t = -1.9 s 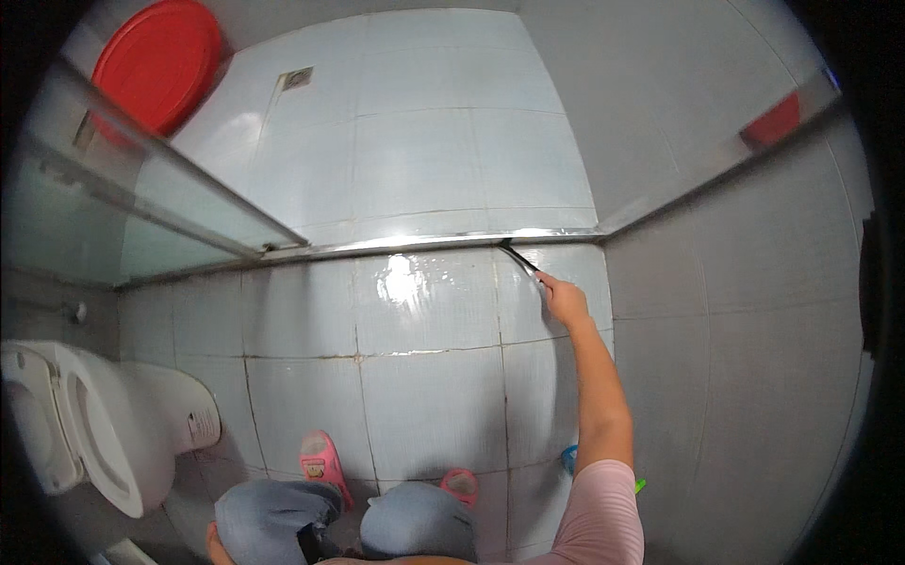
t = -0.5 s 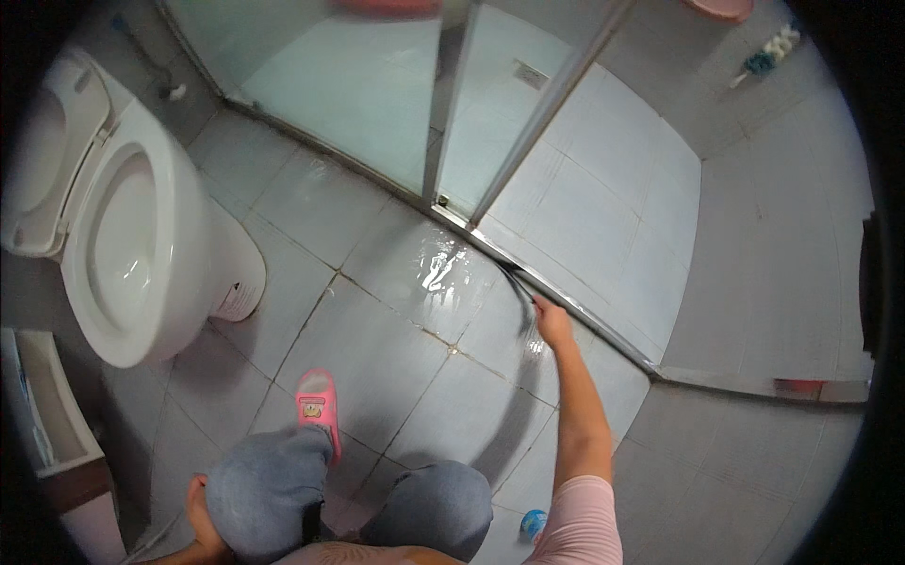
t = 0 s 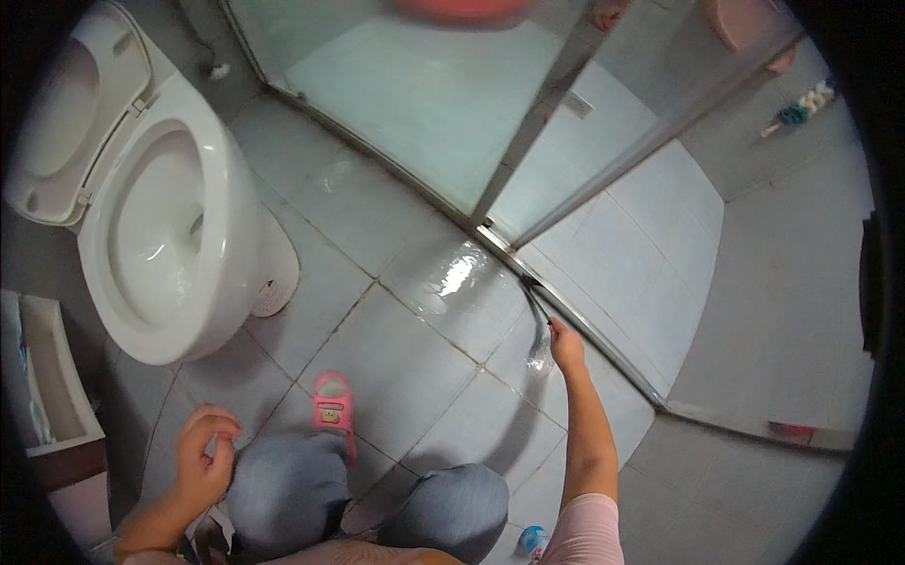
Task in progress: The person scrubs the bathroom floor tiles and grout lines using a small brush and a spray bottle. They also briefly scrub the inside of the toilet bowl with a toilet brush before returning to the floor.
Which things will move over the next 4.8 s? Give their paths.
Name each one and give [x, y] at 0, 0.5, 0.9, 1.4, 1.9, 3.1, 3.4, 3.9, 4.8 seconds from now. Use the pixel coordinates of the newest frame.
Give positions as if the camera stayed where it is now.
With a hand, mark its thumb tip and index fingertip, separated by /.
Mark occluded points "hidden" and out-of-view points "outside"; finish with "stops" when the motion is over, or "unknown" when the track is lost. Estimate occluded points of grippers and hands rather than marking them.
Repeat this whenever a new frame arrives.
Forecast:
black crevice brush: [537, 304] [486, 265] [465, 229] [463, 211] [406, 183] [469, 229] [478, 235] [446, 211] [426, 190]
left hand: [226, 439]/[231, 438] [203, 357]/[204, 351] [190, 400]/[185, 391] [139, 339]/[143, 353] [199, 293]/[195, 289] [247, 320]/[246, 316] [245, 321]/[245, 317] [242, 325]/[238, 323] [238, 323]/[235, 314]
right hand: [550, 324]/[550, 316] [489, 277]/[493, 268] [469, 243]/[469, 224] [451, 240]/[452, 226] [426, 210]/[421, 196] [489, 268]/[487, 252] [491, 269]/[489, 250] [469, 247]/[467, 233] [450, 223]/[448, 211]

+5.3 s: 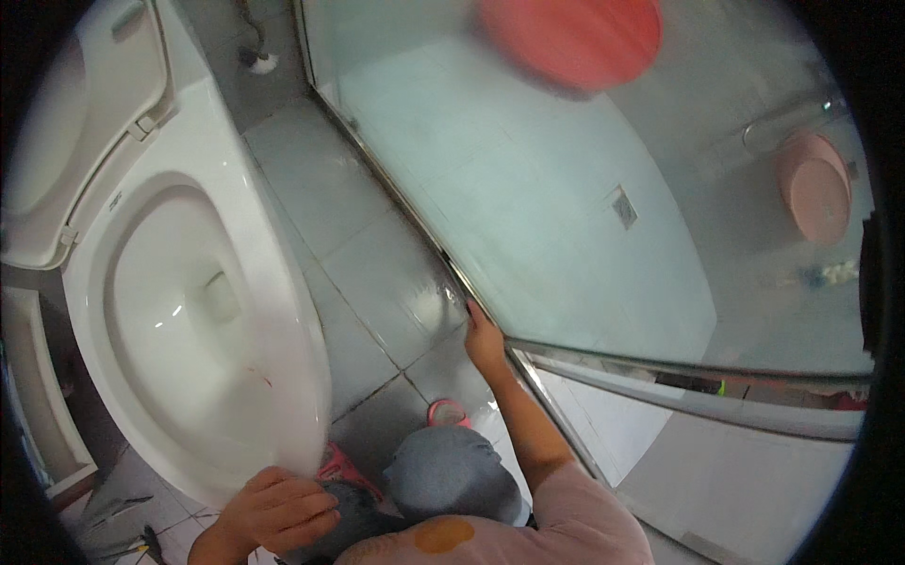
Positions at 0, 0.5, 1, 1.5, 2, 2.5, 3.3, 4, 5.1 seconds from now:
black crevice brush: [457, 278] [384, 178] [394, 180] [380, 178] [440, 318] [379, 414] [435, 450] [423, 442] [406, 476]
spray bottle with green nozzle: hidden hidden hidden hidden hidden outside outside outside [480, 431]
left hand: [326, 520]/[332, 518] [326, 516]/[324, 510] [327, 521]/[320, 513] [323, 526]/[319, 514] [380, 487]/[393, 464] [356, 436]/[386, 450] [421, 459]/[428, 467] [412, 466]/[422, 475] [405, 519]/[422, 530]
right hand: [474, 323]/[474, 306] [400, 205]/[400, 192] [413, 214]/[413, 201] [393, 204]/[396, 194] [430, 366]/[438, 355] [357, 485]/[366, 468] outside outside [477, 386]/[500, 365]

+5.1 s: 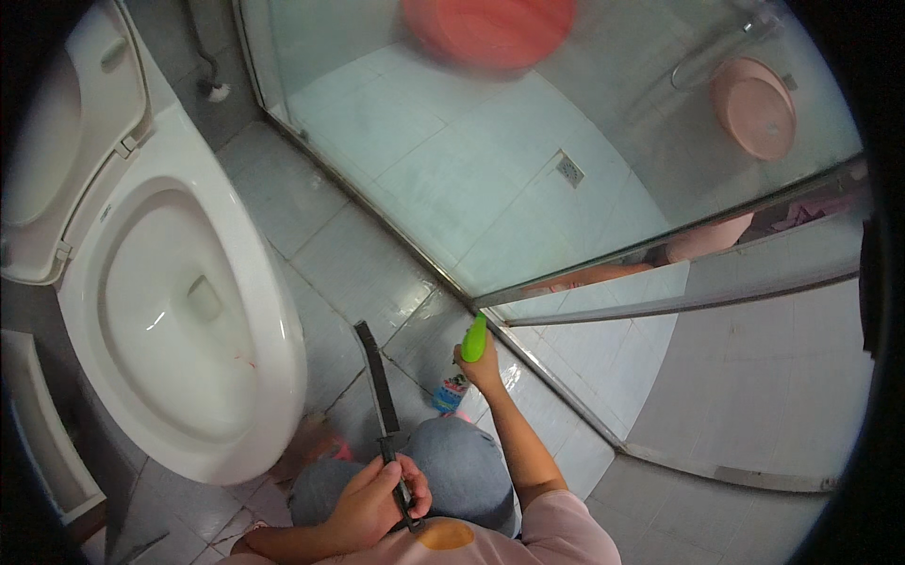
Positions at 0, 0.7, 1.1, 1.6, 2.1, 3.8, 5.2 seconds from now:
black crevice brush: [386, 417] [406, 397] [405, 392] [380, 384] [388, 397] [410, 416] [441, 289]
spray bottle with green nozzle: [458, 379] [454, 350] [381, 277] [336, 228] [388, 289] [540, 537] hidden
left hand: [393, 463]/[412, 473] [415, 443]/[435, 447] [419, 438]/[441, 453] [397, 435]/[422, 448] [403, 448]/[428, 460] [414, 465]/[409, 463] outside/[348, 545]
right hand: [454, 349]/[473, 325] [431, 332]/[443, 309] [358, 260]/[366, 238] [319, 209]/[329, 193] [396, 295]/[396, 263] [506, 444]/[497, 454] [461, 317]/[459, 306]

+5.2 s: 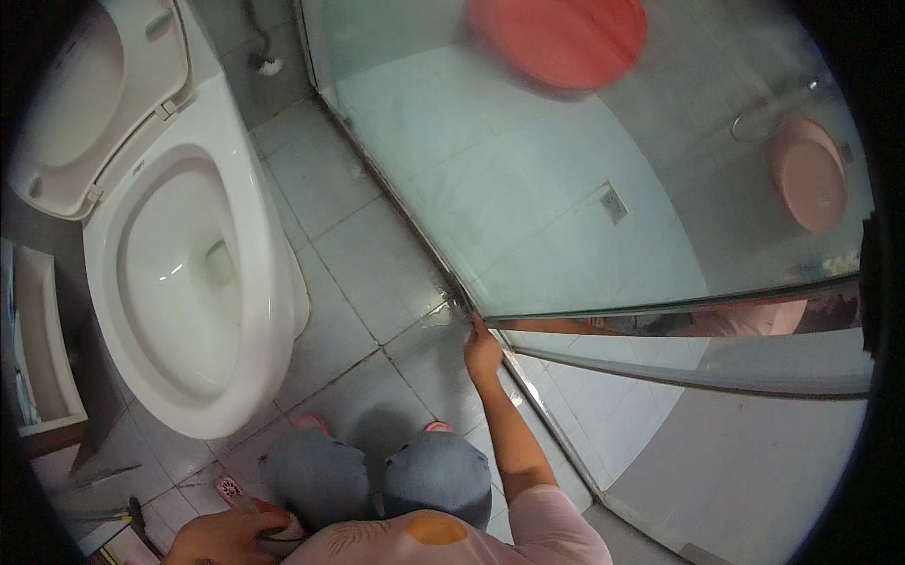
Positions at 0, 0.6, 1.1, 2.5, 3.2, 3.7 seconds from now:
black crevice brush: [462, 299] [481, 323] [473, 302] [492, 343] [484, 351] [481, 357]
left hand: outside/[295, 521] [300, 536]/[329, 520] [278, 483]/[287, 481] [296, 460]/[305, 460] [352, 460]/[363, 457] [331, 439]/[342, 436]
right hand: [475, 332]/[477, 320] [487, 355]/[488, 341] [483, 331]/[483, 320] [483, 367]/[488, 354] [477, 351]/[474, 358] [475, 358]/[467, 363]

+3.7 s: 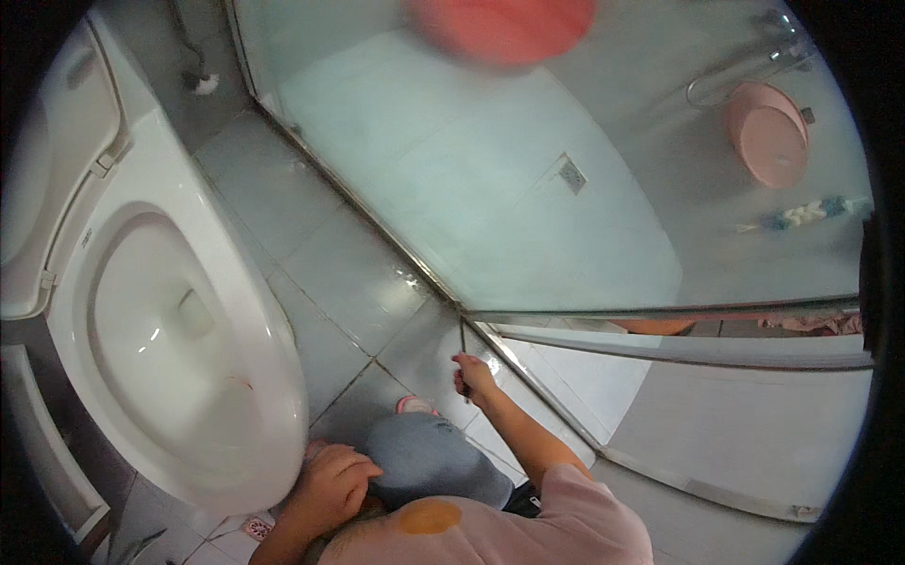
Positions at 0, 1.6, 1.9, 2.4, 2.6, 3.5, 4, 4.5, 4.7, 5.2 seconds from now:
black crevice brush: [464, 350] [308, 149] [331, 186] [326, 186] [320, 166] [361, 205] [343, 203] [308, 144] [300, 151] [300, 172]
left hand: [361, 477]/[372, 472] [350, 495]/[360, 476] [349, 492]/[360, 474] [350, 489]/[357, 474] [353, 510]/[357, 498] [292, 522]/[298, 511] [331, 419]/[336, 408] [342, 443]/[349, 419] [334, 441]/[341, 415] [334, 420]/[330, 407]
right hand: [458, 353]/[451, 359] [319, 170]/[321, 159] [337, 202]/[338, 191] [332, 219]/[334, 200] [333, 201]/[333, 180] [373, 225]/[375, 212] [350, 218]/[348, 205] [316, 161]/[317, 153] [308, 165]/[311, 157] [308, 195]/[313, 186]

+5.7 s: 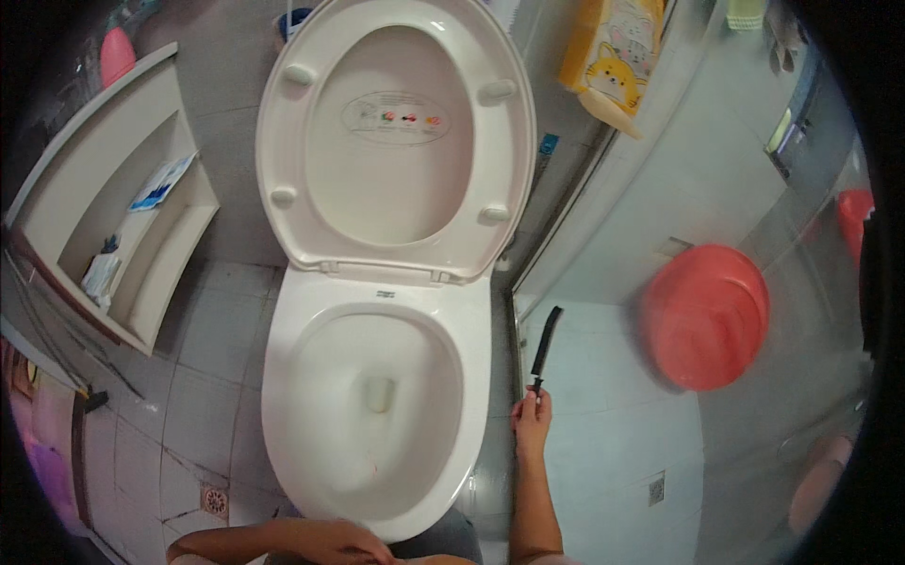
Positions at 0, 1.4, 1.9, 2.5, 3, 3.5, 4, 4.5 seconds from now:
black crevice brush: [542, 360] [153, 466] [112, 352] [150, 363] [86, 381] hidden hidden [60, 481]
toilet brush: [526, 205] [526, 205] [526, 205] [545, 193] [546, 251] [381, 447] [386, 496] [383, 448]
left hand: [377, 558]/[395, 554] [179, 560]/outside [168, 373]/[187, 401] [199, 402]/[219, 434] [119, 413]/[139, 433] [60, 479]/[74, 494] unknown
right hand: [531, 392]/[524, 389] outside [544, 213]/[544, 219] [537, 192]/[538, 198] [570, 209]/[560, 236] [383, 473]/[386, 472] [413, 521]/[417, 517] [392, 487]/[396, 486]

